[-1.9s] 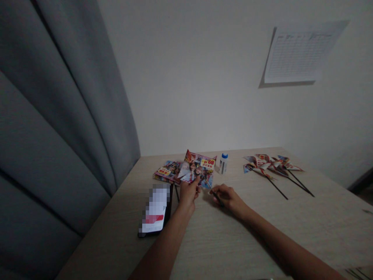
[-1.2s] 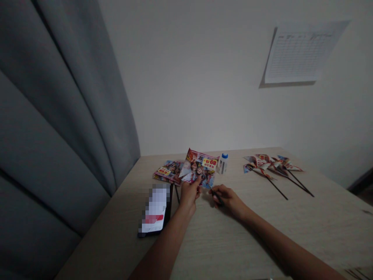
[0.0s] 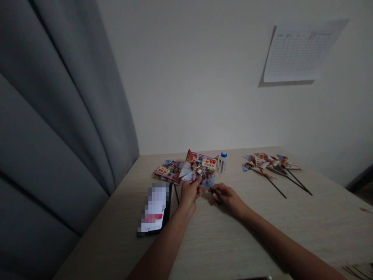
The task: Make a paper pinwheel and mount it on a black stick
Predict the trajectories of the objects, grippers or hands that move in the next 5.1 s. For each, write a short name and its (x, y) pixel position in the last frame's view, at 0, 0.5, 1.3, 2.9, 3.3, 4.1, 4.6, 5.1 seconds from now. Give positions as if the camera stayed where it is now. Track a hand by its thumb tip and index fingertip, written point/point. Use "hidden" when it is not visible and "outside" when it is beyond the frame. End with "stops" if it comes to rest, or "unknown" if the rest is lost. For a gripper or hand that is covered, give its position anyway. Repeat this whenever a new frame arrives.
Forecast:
colorful printed paper square: (199, 169) (198, 171) hidden (206, 182) (207, 183) stops
black-handled scissors: (212, 190) (212, 191) (222, 193) (239, 181) (239, 177) (232, 175) stops
right hand: (212, 194)/(210, 194) (211, 195)/(210, 194) (219, 194)/(219, 196) (250, 186)/(241, 181) (244, 178)/(246, 174) (233, 176)/(232, 176) (230, 174)/(230, 170) (225, 175)/(219, 166)

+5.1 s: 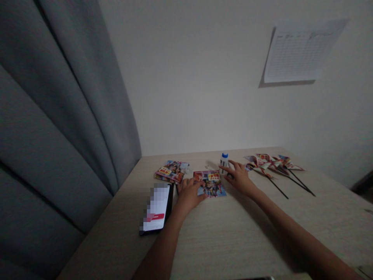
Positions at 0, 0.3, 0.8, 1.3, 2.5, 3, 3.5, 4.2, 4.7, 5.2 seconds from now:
glue bottle with blue cap: (224, 163) (224, 162) (229, 161) (226, 166) (217, 171) (221, 169) (219, 170) (218, 170) (221, 168) (224, 166)
right hand: (226, 175)/(220, 167) (227, 172)/(220, 164) (237, 170)/(224, 162) (230, 172)/(223, 163) (215, 175)/(219, 178) (218, 172)/(222, 175) (217, 174)/(221, 176) (216, 176)/(220, 177) unknown

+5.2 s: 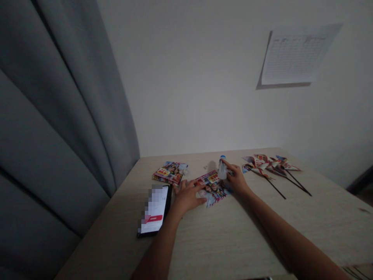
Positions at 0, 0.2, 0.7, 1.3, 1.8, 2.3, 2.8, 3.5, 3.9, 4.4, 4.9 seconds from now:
left hand: (207, 201)/(206, 186) (206, 202)/(205, 187) (206, 202)/(205, 187) (207, 201)/(204, 188) (208, 198)/(205, 189) (207, 195)/(204, 189) (207, 194)/(204, 189) stops
right hand: (228, 173)/(223, 160) (227, 170)/(222, 161) (227, 171)/(218, 163) (225, 172)/(218, 162) (220, 189)/(215, 185) (220, 200)/(214, 192) (218, 201)/(214, 192) (218, 201)/(213, 193) (220, 192)/(210, 185) (218, 185)/(217, 185) (216, 183)/(214, 180)

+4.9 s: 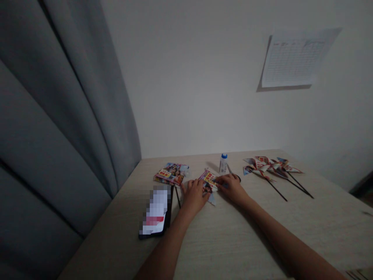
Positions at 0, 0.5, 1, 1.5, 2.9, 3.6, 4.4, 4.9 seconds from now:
left hand: (209, 193)/(205, 184) (209, 194)/(212, 184) stops

